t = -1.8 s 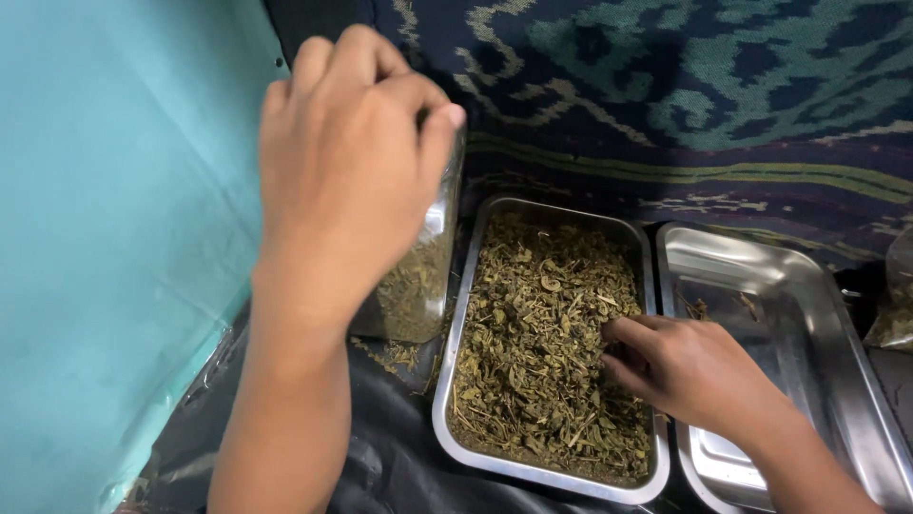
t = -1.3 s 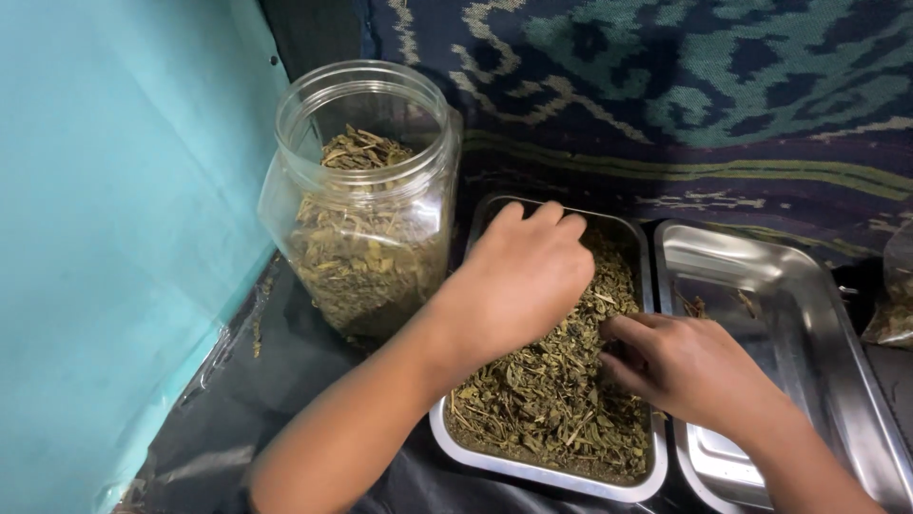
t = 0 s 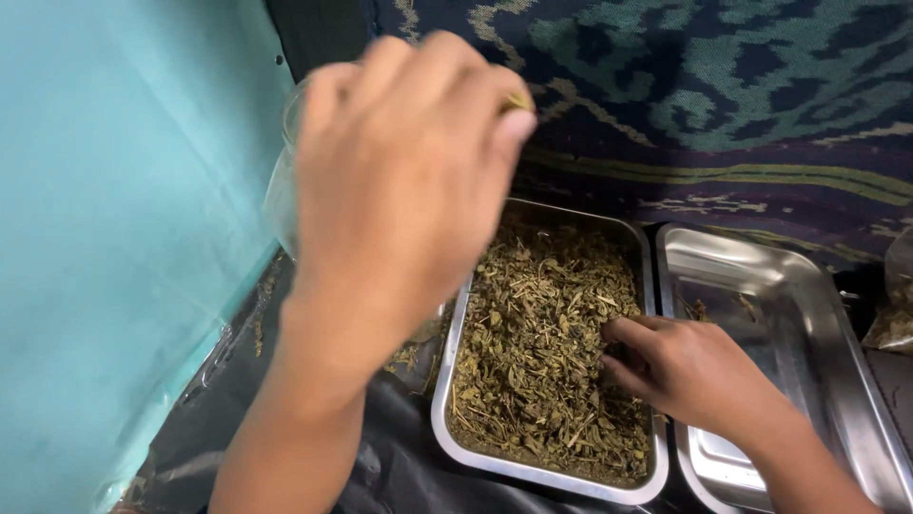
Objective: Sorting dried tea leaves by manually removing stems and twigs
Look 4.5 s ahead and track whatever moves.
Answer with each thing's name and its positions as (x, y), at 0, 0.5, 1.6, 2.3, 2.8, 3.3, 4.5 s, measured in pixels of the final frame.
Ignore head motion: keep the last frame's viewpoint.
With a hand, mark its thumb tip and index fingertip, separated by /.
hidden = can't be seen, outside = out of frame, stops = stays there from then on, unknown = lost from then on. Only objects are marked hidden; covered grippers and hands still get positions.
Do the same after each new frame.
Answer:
dried tea leaf with thin stalk: hidden hidden hidden (615, 244) (479, 95) (427, 87) hidden
left hand: (520, 106)/(513, 103) (493, 94)/(488, 43) (546, 271)/(550, 291) (594, 215)/(581, 230) (465, 96)/(458, 106) (413, 99)/(402, 130) (546, 292)/(554, 321)
right hand: (607, 367)/(620, 349) (605, 365)/(618, 349) (607, 368)/(616, 346) (606, 366)/(615, 345) (607, 367)/(615, 346) (608, 366)/(617, 348) (611, 342)/(617, 333)

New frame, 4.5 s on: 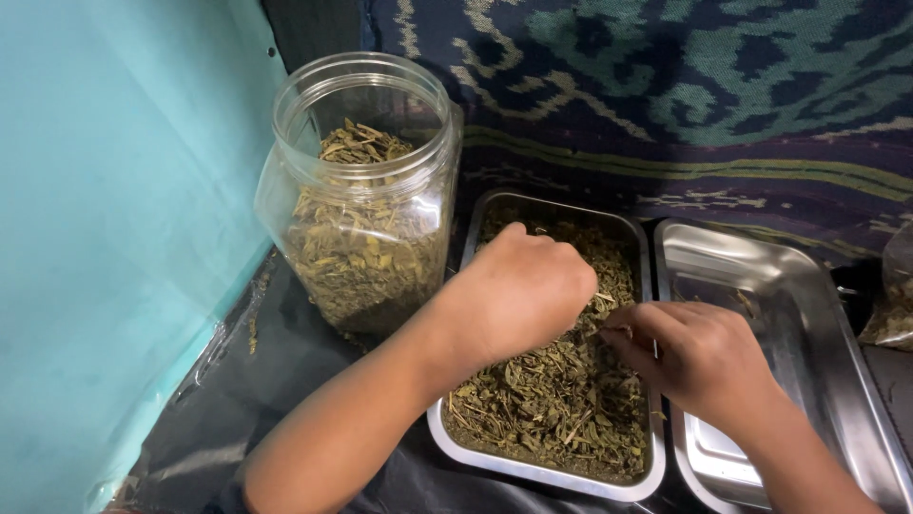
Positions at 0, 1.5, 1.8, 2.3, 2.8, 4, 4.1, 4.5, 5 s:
left hand: (543, 288)/(551, 317) (547, 288)/(552, 311) (552, 297)/(549, 307) (560, 308)/(551, 305) (566, 313)/(555, 303) (573, 317)/(552, 306) (576, 324)/(556, 302) (577, 323)/(554, 303) (570, 317)/(546, 309)
right hand: (608, 338)/(614, 329) (635, 353)/(633, 344) (668, 319)/(682, 341) (684, 307)/(714, 340) (633, 320)/(631, 275) (623, 336)/(618, 323) (619, 337)/(621, 321) (635, 317)/(627, 304) (722, 314)/(786, 337)

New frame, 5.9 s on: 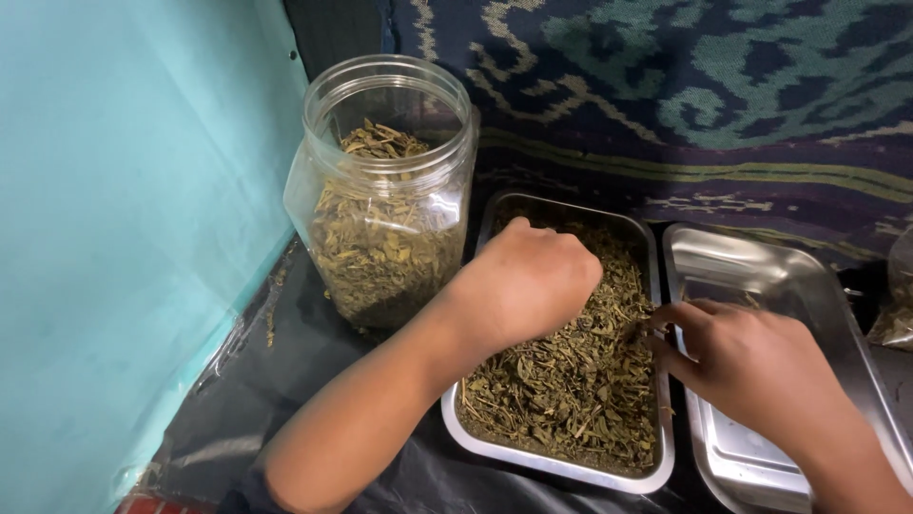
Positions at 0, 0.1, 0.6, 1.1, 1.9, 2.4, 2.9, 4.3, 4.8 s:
left hand: (551, 279)/(560, 303) (543, 276)/(552, 304) (559, 282)/(563, 303) (603, 295)/(614, 311) (629, 305)/(622, 321) (632, 160)/(625, 148) (418, 61)/(403, 64) (630, 272)/(593, 256) (609, 279)/(581, 256)
right hand: (656, 349)/(658, 324) (649, 346)/(647, 332) (609, 385)/(618, 375) (630, 372)/(656, 375) (628, 372)/(636, 367) (620, 373)/(625, 356) (619, 370)/(632, 361) (599, 436)/(593, 430) (612, 405)/(611, 399)

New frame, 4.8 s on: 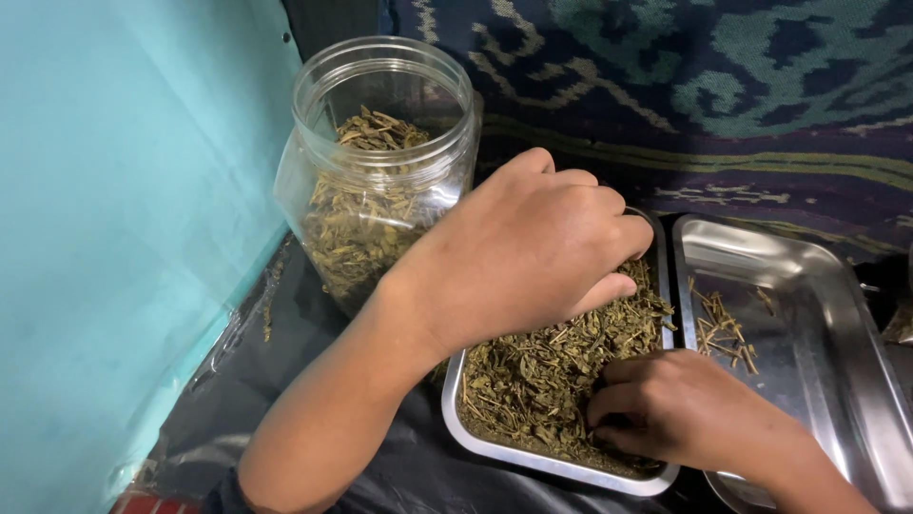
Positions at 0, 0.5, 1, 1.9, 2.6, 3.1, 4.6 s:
left hand: (614, 280)/(584, 256) (617, 291)/(589, 263) (626, 293)/(589, 268) (589, 297)/(589, 312) (604, 283)/(602, 308) (626, 259)/(616, 276) (606, 263)/(607, 281)
right hand: (614, 406)/(614, 399) (631, 388)/(637, 385) (726, 325)/(777, 329) (607, 388)/(633, 352) (607, 380)/(632, 347) (610, 367)/(617, 340) (609, 364)/(636, 356)

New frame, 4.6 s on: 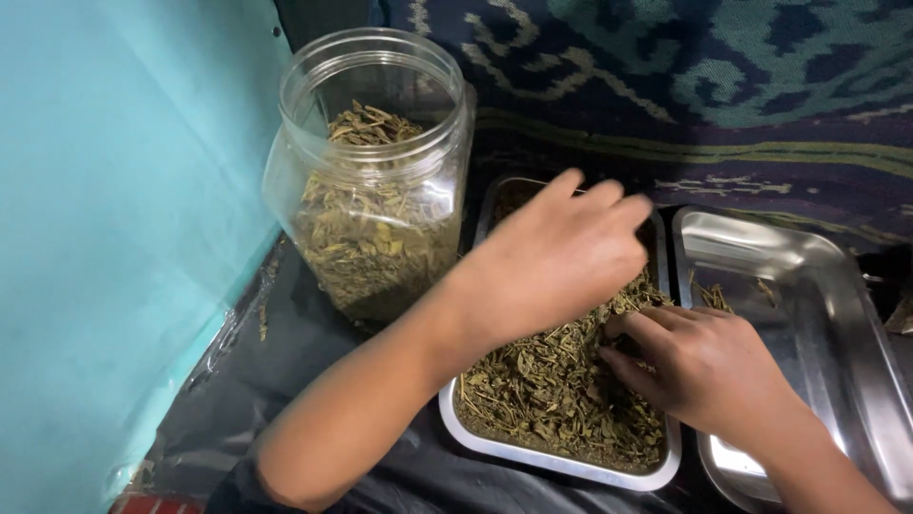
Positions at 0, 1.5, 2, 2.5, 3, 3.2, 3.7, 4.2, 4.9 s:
dried tea leaf: hidden hidden (614, 317) (628, 311) (647, 181) (535, 29) hidden hidden hidden
left hand: (604, 255)/(605, 273) (563, 273)/(568, 293) (567, 278)/(573, 299) (612, 296)/(603, 301) (629, 171)/(627, 163) (520, 24)/(478, 66) (487, 23)/(428, 48) (594, 217)/(584, 250) (622, 239)/(628, 258)
right hand: (608, 357)/(635, 349) (623, 339)/(624, 321) (622, 330)/(629, 322) (628, 325)/(647, 320) (597, 355)/(580, 314) (600, 353)/(598, 338) (641, 342)/(641, 342) (693, 330)/(718, 294) (628, 362)/(646, 346)

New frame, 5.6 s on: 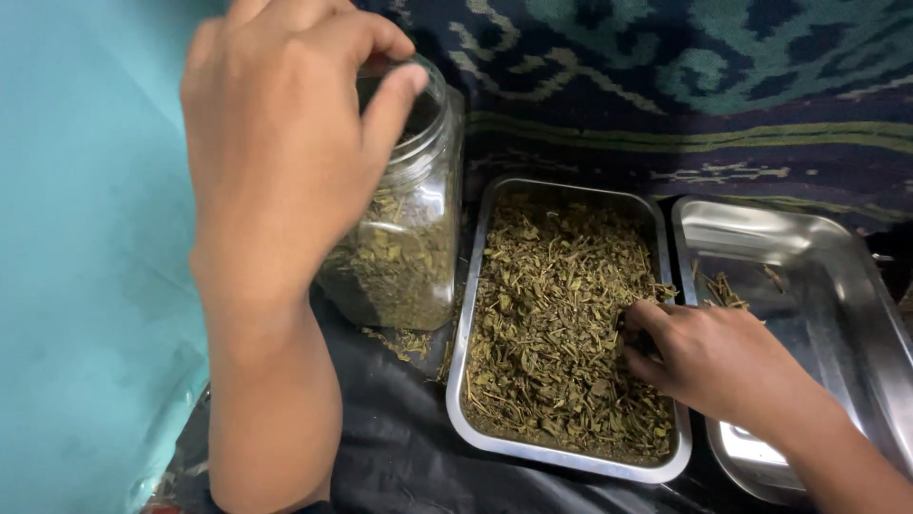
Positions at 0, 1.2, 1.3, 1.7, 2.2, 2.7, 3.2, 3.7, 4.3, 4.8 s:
thin dried tea stem: hidden hidden hidden hidden (629, 299) (654, 290) (775, 277) hidden hidden hidden
left hand: (420, 72)/(400, 57) (558, 272)/(562, 295) (564, 270)/(564, 295) (572, 268)/(577, 293) (610, 282)/(603, 296) (637, 294)/(620, 289) (532, 261)/(542, 286) (556, 270)/(557, 292) (541, 264)/(550, 289) (589, 258)/(582, 260)
right hand: (632, 357)/(645, 336) (632, 333)/(629, 316) (625, 339)/(628, 317) (628, 344)/(636, 330) (629, 319)/(634, 306) (646, 311)/(651, 302) (795, 282)/(833, 320) (613, 353)/(636, 335) (696, 330)/(731, 349) (628, 382)/(629, 340)

